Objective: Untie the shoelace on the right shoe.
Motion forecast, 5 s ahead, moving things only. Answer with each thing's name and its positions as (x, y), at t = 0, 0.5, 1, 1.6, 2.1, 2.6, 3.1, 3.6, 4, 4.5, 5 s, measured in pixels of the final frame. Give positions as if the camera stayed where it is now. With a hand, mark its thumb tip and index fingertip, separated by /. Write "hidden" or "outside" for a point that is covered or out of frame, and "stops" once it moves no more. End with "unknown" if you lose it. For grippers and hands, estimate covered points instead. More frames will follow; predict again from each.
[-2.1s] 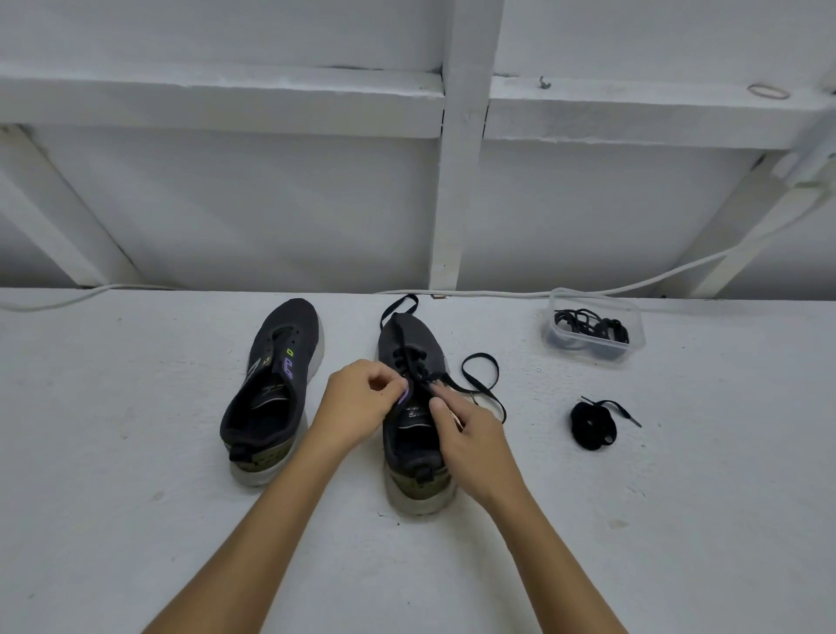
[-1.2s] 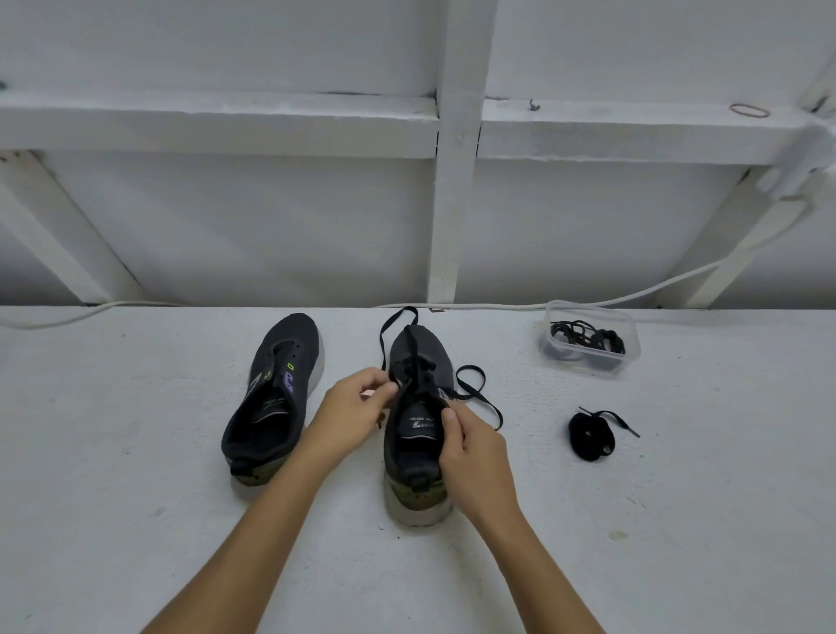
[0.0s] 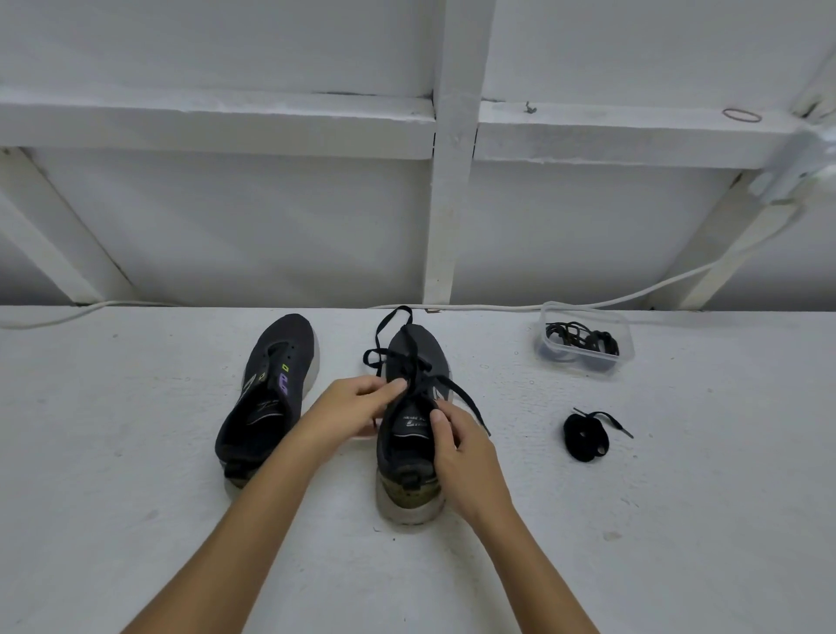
black shoelace threaded in a sneaker: (410, 367) (397, 360) (394, 356) (392, 350) (389, 350) (391, 351) (393, 352) (395, 354) (396, 356) (401, 352) (404, 358)
left hand: (404, 381)/(407, 397) (395, 377)/(400, 390) (393, 380)/(399, 388) (371, 377)/(380, 385) (397, 390)/(405, 390) (398, 394)/(405, 395) (384, 386)/(396, 391) (391, 390)/(398, 393) (363, 381)/(357, 382) (397, 395)/(408, 398) (391, 395)/(403, 416)
right hand: (436, 412)/(421, 399) (435, 412)/(421, 400) (435, 412)/(421, 402) (402, 391)/(401, 384) (410, 392)/(414, 392) (412, 398)/(411, 398) (402, 391)/(401, 401) (406, 393)/(410, 401) (441, 383)/(432, 384) (430, 379)/(429, 388) (438, 369)/(437, 378)

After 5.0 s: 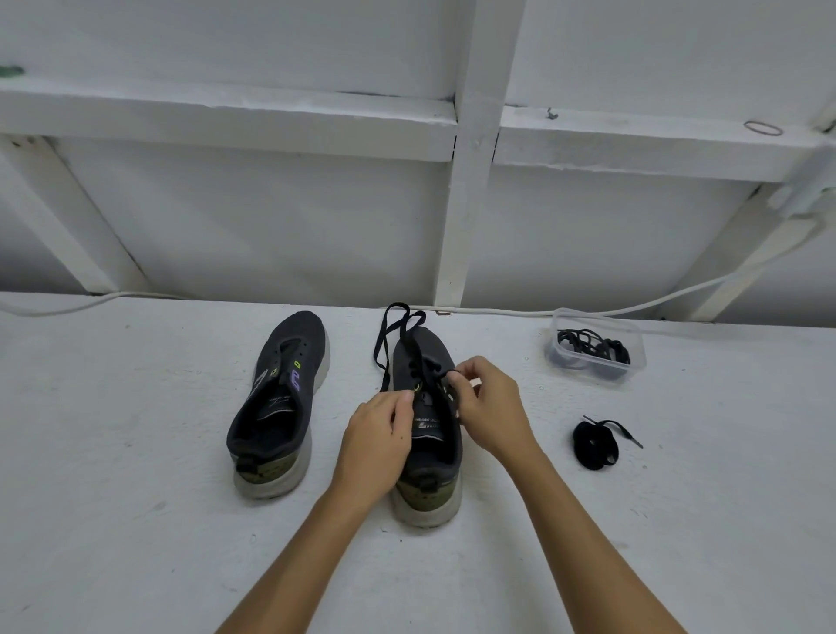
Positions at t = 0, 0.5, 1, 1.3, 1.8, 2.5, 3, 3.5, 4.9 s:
black shoelace threaded in a sneaker: (417, 359) (419, 362) (424, 366) (427, 367) (431, 373) stops
left hand: (403, 395)/(414, 417) (413, 400)/(423, 397) (405, 399)/(416, 399) (406, 400)/(415, 383) (410, 395)/(422, 393) (414, 396)/(419, 390) (415, 396)/(416, 390) (417, 399)/(418, 387) (436, 394)/(433, 391)
right hand: (450, 371)/(449, 380) (463, 373)/(457, 386) (459, 370)/(456, 386) (482, 364)/(473, 376) (490, 364)/(480, 381) (507, 363)/(499, 378) (497, 364)/(488, 376) (470, 378)/(461, 393) (451, 387)/(454, 401)

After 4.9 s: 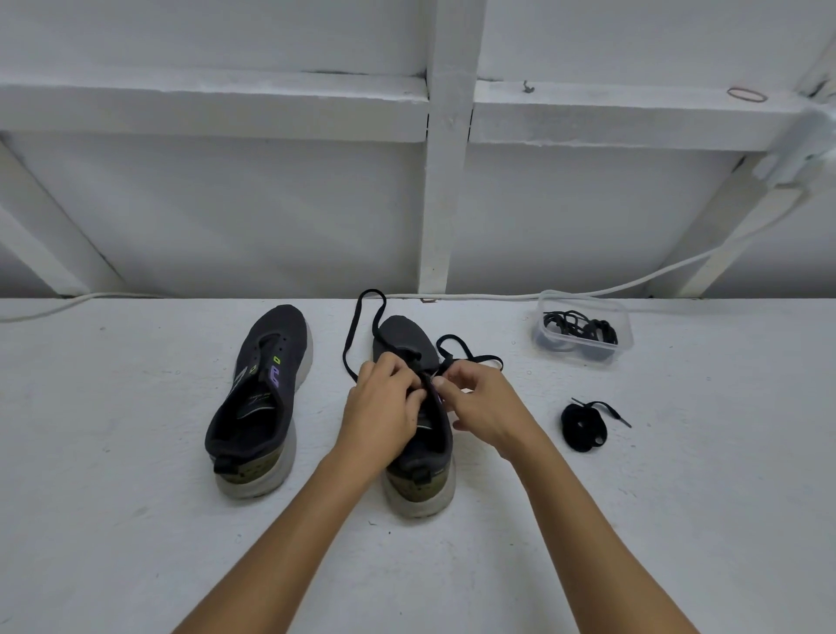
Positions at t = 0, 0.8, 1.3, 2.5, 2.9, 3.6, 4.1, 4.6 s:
black shoelace threaded in a sneaker: (419, 365) (419, 363) (413, 363) (406, 355) (400, 354) (388, 347) (392, 348) (384, 338)
left hand: (420, 384)/(417, 381) (408, 371)/(412, 378) (397, 371)/(400, 373) (393, 362)/(395, 374) (377, 351)/(380, 365) (329, 326)/(335, 329) (356, 342)/(364, 344) (312, 325)/(315, 327)
right hand: (435, 376)/(438, 390) (451, 366)/(445, 379) (429, 394)/(417, 375) (435, 396)/(419, 380) stops

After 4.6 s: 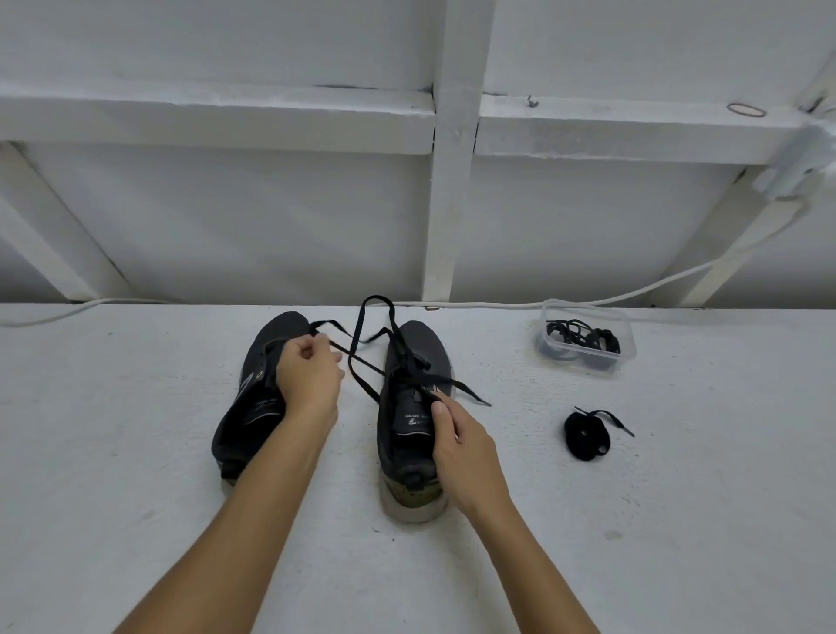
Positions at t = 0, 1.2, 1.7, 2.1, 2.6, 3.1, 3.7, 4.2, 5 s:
left hand: (318, 331)/(321, 333) (354, 346)/(365, 359) (388, 367)/(390, 379) (390, 368)/(394, 380) (394, 371)/(399, 376) (386, 381)/(394, 378) (365, 364)/(367, 372) (398, 385)/(403, 372) (396, 385)/(404, 375)
right hand: (440, 404)/(420, 391) (440, 402)/(420, 391) (432, 397)/(421, 376) (405, 377)/(403, 379) (406, 379)/(410, 377) (399, 386)/(401, 379) (442, 361)/(433, 360) (436, 362)/(436, 368) (436, 377)/(435, 386)

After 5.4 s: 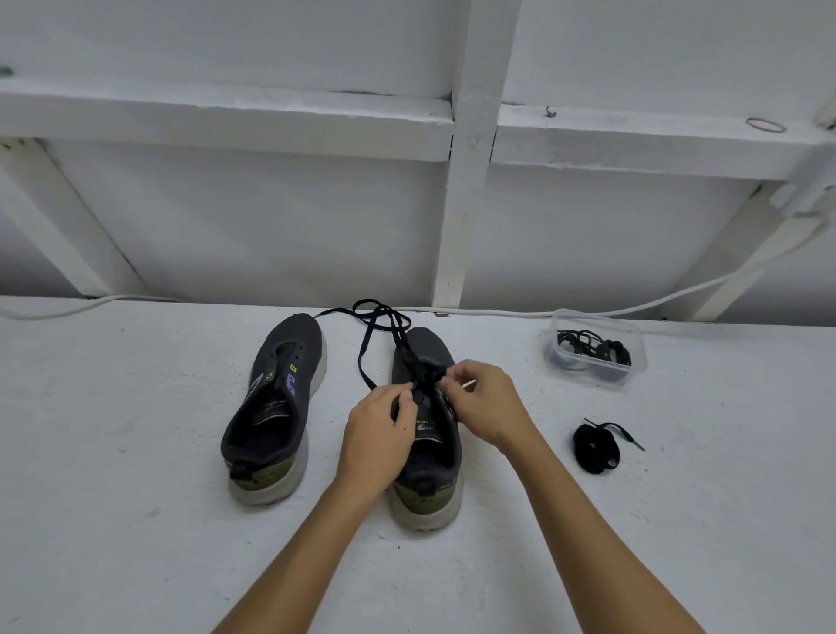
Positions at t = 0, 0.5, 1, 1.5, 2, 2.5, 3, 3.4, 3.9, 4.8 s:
black shoelace threaded in a sneaker: (405, 346) (411, 353) (424, 366) (434, 371) (442, 375) (442, 374) (442, 371) (448, 370) stops
left hand: (403, 391)/(413, 381) (403, 391)/(412, 381) (403, 392)/(413, 380) (402, 392)/(413, 381) (403, 393)/(412, 380) (403, 391)/(413, 381) (404, 391)/(410, 375) (434, 383)/(437, 380) (433, 382)/(439, 387) (433, 382)/(440, 388)
right hand: (444, 376)/(442, 384) (458, 366)/(456, 375) (486, 347)/(483, 361) (507, 348)/(502, 359) (510, 352)/(518, 354) (508, 360)/(501, 368) (450, 379)/(449, 394) (450, 383)/(447, 394) (445, 395)/(444, 404) (459, 390)/(455, 401)

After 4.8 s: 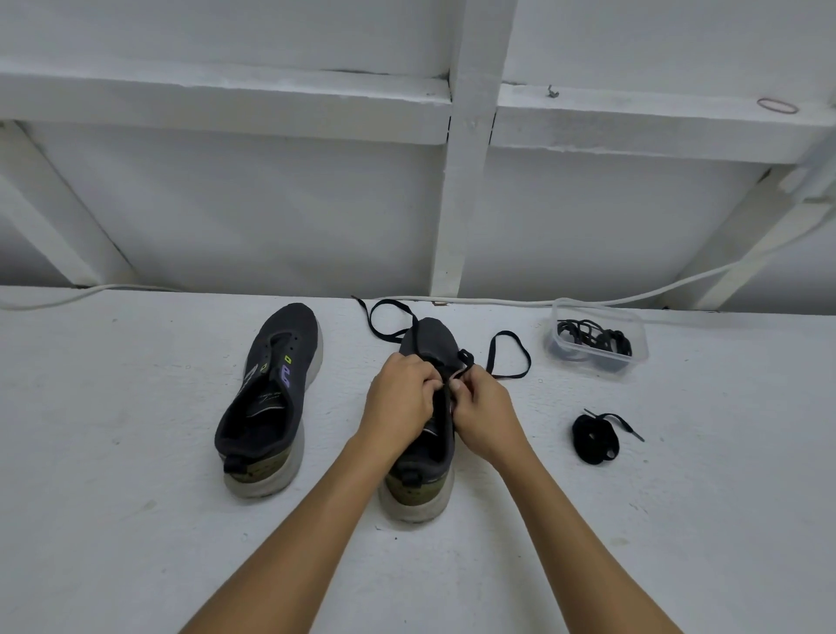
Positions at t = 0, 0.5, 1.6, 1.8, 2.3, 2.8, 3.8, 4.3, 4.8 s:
black shoelace threaded in a sneaker: (448, 366) (448, 367) (436, 359) (433, 359) (420, 358) (416, 357) (402, 342) (395, 340) (389, 332)
left hand: (431, 372)/(438, 379) (433, 377)/(440, 376) (413, 353)/(412, 354) (403, 352)/(406, 353) (369, 340)/(377, 339) (338, 316)/(343, 317) (319, 313)/(326, 322) (330, 311)/(335, 316) (335, 310)/(339, 320)
right hand: (457, 380)/(453, 391) (456, 376)/(453, 384) (458, 390)/(435, 381) (458, 389)/(432, 405) (461, 390)/(441, 414) (445, 392)/(429, 383) (443, 391)/(424, 401) (443, 389)/(423, 405) (443, 390)/(430, 418)

